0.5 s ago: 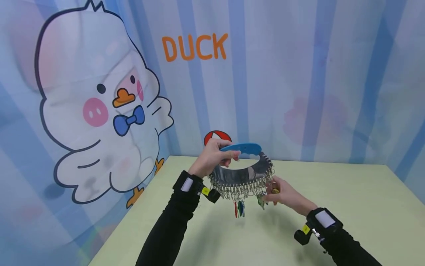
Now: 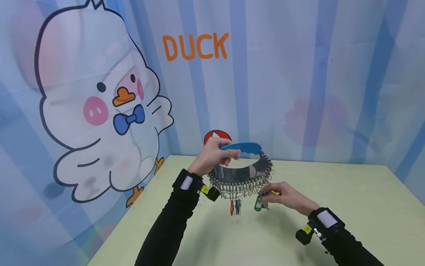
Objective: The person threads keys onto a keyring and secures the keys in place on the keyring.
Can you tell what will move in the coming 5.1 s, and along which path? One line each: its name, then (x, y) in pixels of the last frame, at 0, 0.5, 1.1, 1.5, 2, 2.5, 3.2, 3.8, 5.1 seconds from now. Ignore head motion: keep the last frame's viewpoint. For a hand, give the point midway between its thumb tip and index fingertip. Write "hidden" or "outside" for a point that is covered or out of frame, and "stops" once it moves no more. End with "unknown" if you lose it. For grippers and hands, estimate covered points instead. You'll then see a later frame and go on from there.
metal key organizer ring with blue handle and tagged keys: (241, 174) (244, 175) (244, 175) (243, 175) (243, 176) (243, 175) (243, 176) (243, 176) (248, 189)
left hand: (237, 151) (239, 152) (239, 152) (239, 151) (239, 151) (239, 151) (239, 152) (239, 151) (244, 165)
right hand: (257, 191) (257, 188) (260, 187) (267, 185) (269, 186) (273, 185) stops

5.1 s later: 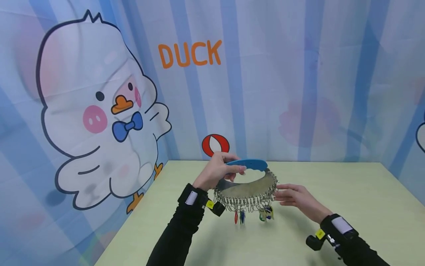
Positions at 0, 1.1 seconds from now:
metal key organizer ring with blue handle and tagged keys: (246, 188) (244, 204)
left hand: (242, 165) (237, 176)

